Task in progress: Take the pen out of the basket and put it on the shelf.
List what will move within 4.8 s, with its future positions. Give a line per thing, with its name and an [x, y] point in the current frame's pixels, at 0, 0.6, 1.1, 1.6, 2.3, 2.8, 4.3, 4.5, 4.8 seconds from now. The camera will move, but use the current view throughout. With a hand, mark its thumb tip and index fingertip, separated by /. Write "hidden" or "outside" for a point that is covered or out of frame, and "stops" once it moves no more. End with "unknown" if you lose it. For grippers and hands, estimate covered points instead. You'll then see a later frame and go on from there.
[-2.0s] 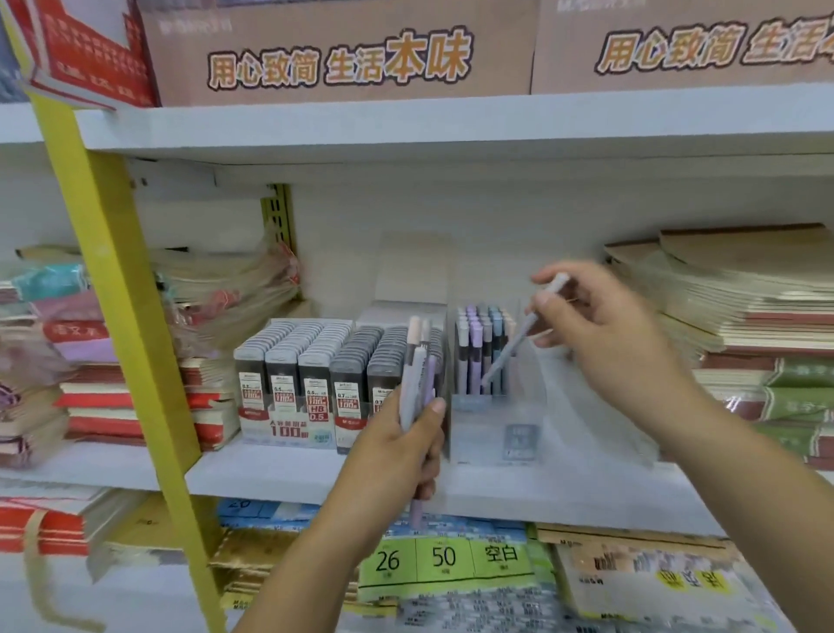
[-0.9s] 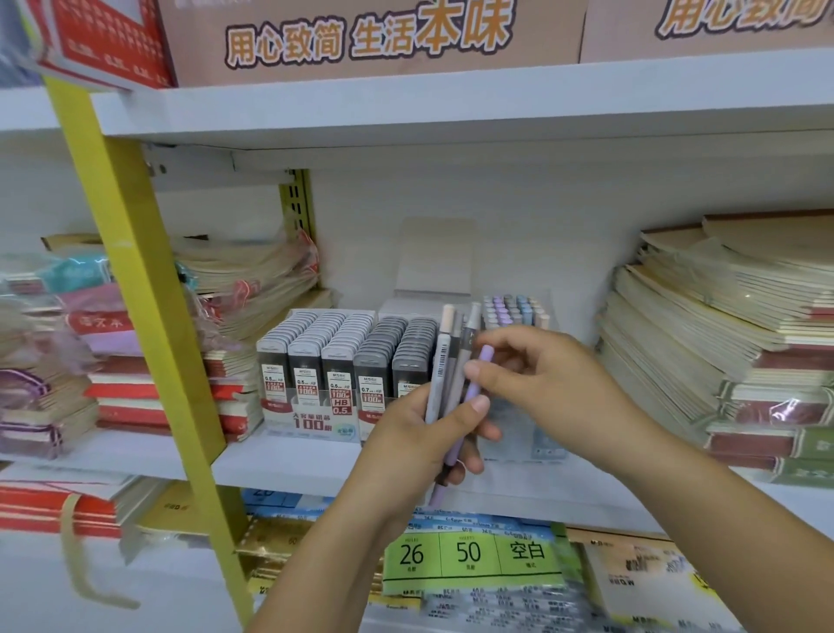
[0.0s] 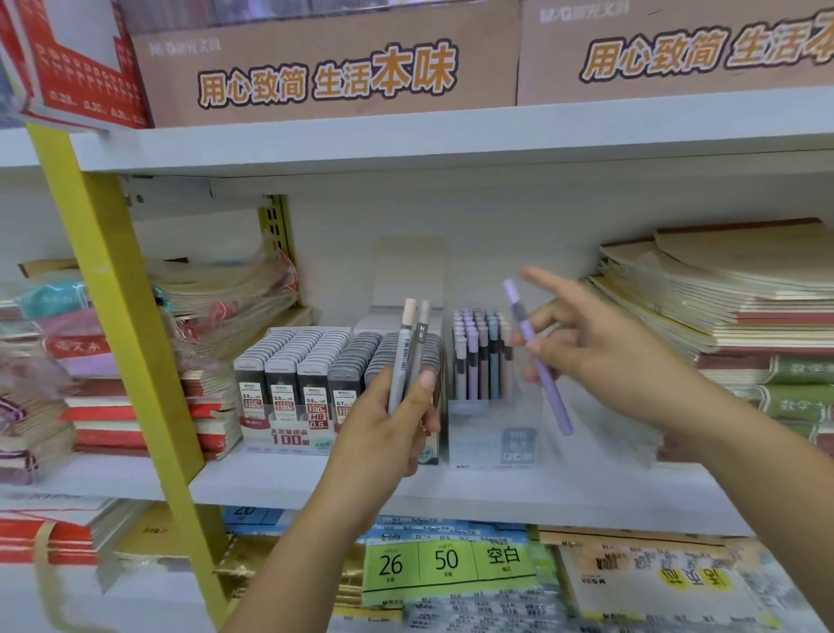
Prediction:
purple pen: [538, 356] [484, 360] [472, 371] hidden hidden hidden hidden hidden hidden
gray pen: hidden [432, 373] [431, 375] [530, 321] [485, 369] hidden hidden hidden hidden
gray pen: [416, 359] [425, 377] [416, 376] [412, 378] [425, 381] [480, 360] hidden hidden hidden
pale pink pen: [400, 359] [416, 373] [405, 372] [406, 375] [406, 382] [426, 381] [538, 336] [525, 357] [516, 368]
pale gray pen: hidden [405, 395] [395, 400] [393, 402] [392, 405] [409, 408] [407, 416] stops
left hand: [428, 371]/[442, 380] [430, 387]/[445, 386] [427, 390]/[447, 384] [422, 392]/[446, 392] [423, 400]/[436, 404] [443, 402]/[462, 398] [437, 407]/[452, 405] [431, 430]/[445, 412] [426, 429]/[453, 423]
right hand: [521, 338]/[513, 260] [475, 363]/[485, 320] [472, 352]/[467, 326] [551, 286]/[550, 266] [478, 359]/[483, 342] [497, 323]/[492, 300] [556, 294]/[583, 269] [522, 332]/[528, 316] [511, 346]/[513, 334]

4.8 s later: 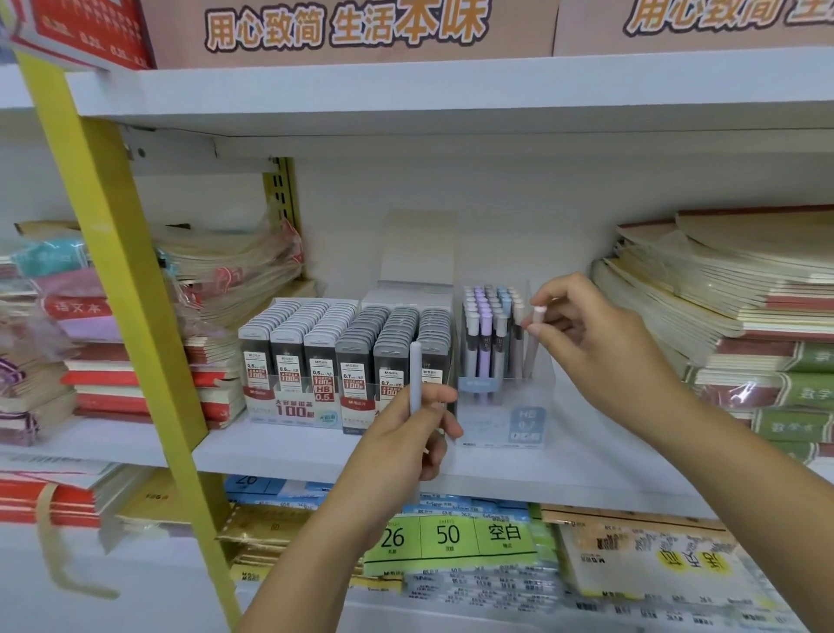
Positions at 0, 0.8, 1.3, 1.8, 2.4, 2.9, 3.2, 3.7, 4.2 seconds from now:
pale gray pen: [416, 392] [431, 392] [454, 401] [525, 322] [480, 345] hidden hidden hidden hidden
left hand: [435, 404]/[464, 399] [452, 398]/[479, 401] [422, 405]/[424, 385] [457, 387]/[414, 303] [469, 414]/[422, 331] [455, 397]/[421, 319] outside/[360, 631] outside outside
right hand: [527, 323]/[531, 310] [517, 321]/[506, 303] [513, 410]/[506, 394] [517, 308]/[555, 201] [470, 344]/[474, 290] [494, 350]/[493, 312] [463, 617]/[455, 609] outside outside

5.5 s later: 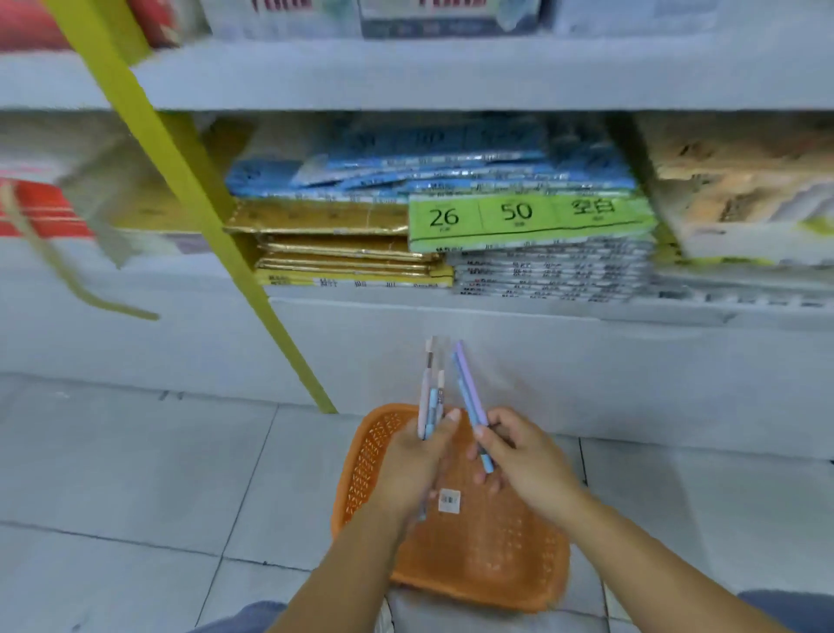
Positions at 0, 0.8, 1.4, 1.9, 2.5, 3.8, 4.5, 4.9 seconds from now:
purple pen: [472, 389] outside outside outside outside stops
light blue pen: [474, 426] hidden outside outside outside hidden outside outside
pale pink pen: [438, 418] hidden outside outside outside outside outside outside
pale pink pen: [425, 388] outside outside outside outside outside outside outside
light blue pen: [430, 431] outside outside outside outside outside outside outside
left hand: [460, 408]/[462, 434] outside outside outside outside outside outside outside
right hand: [475, 429]/[471, 433] outside unknown

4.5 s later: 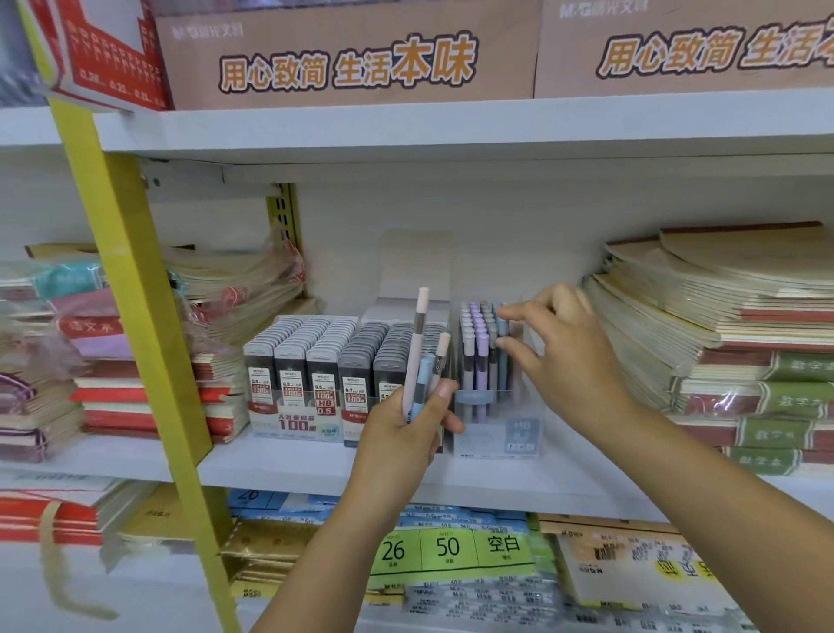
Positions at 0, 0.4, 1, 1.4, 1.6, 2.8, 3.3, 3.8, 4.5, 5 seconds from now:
pale pink pen: [434, 382] [441, 380] [551, 342] [527, 368] [523, 375] hidden hidden hidden hidden hidden
pale pink pen: [416, 352] [414, 348] [419, 360] [433, 364] [436, 368] [524, 367] [525, 378] hidden hidden hidden
light blue pen: [424, 394] [428, 394] [424, 401] [433, 400] [439, 402] [435, 403] [445, 401] [547, 325] [506, 362] [503, 369]
light blue pen: [418, 401] [421, 399] hidden hidden hidden [425, 409] [433, 409] [436, 403] [419, 399] [444, 391]
left hand: [443, 381]/[453, 386] [453, 380]/[470, 382] [449, 398]/[452, 410] [449, 397]/[458, 408] [451, 400]/[461, 410] [442, 398]/[459, 400] [451, 396]/[476, 393] [455, 389]/[484, 385] [438, 394]/[448, 413] [456, 392]/[478, 399]
right hand: [502, 340]/[502, 312] [502, 335]/[494, 306] [561, 300]/[565, 279] [520, 345]/[520, 319] [511, 351]/[517, 333] [515, 347]/[517, 314] [515, 354]/[529, 334] [582, 268]/[581, 268] [501, 329]/[506, 312] [513, 321]/[506, 313]

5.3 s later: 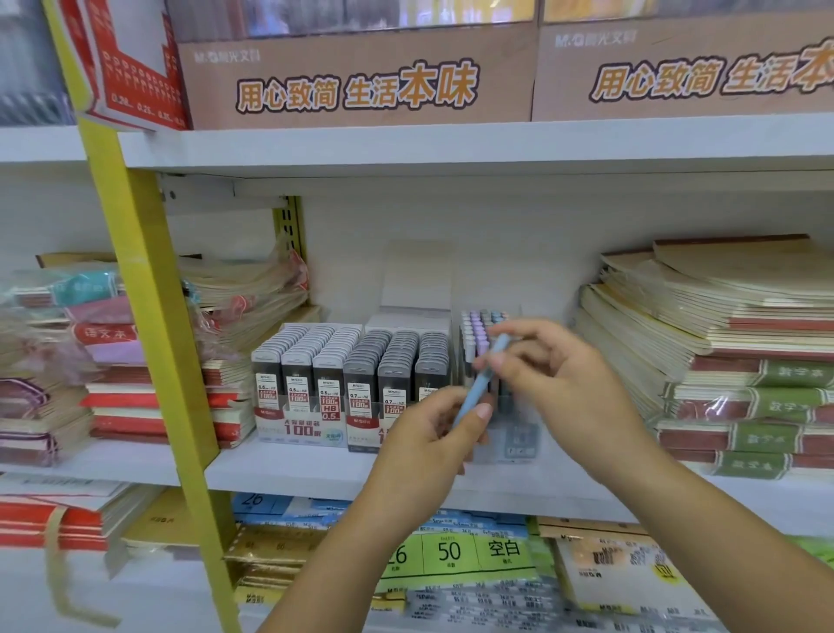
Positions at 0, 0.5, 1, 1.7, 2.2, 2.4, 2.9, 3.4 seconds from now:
light blue pen: [480, 384] [511, 375] [506, 376] [506, 376] hidden hidden hidden hidden
left hand: [484, 404]/[495, 407] [479, 422]/[442, 343] [473, 424]/[441, 350] [406, 439]/[389, 346] [382, 411]/[359, 321] [380, 409]/[361, 326] [342, 407]/[322, 329] [358, 401]/[340, 334]
right hand: [490, 351]/[487, 327] [510, 350]/[499, 332] [505, 350]/[512, 332] [480, 432]/[491, 365] [439, 366]/[461, 293] [442, 375]/[456, 313] [347, 392]/[346, 329] [384, 387]/[389, 333]

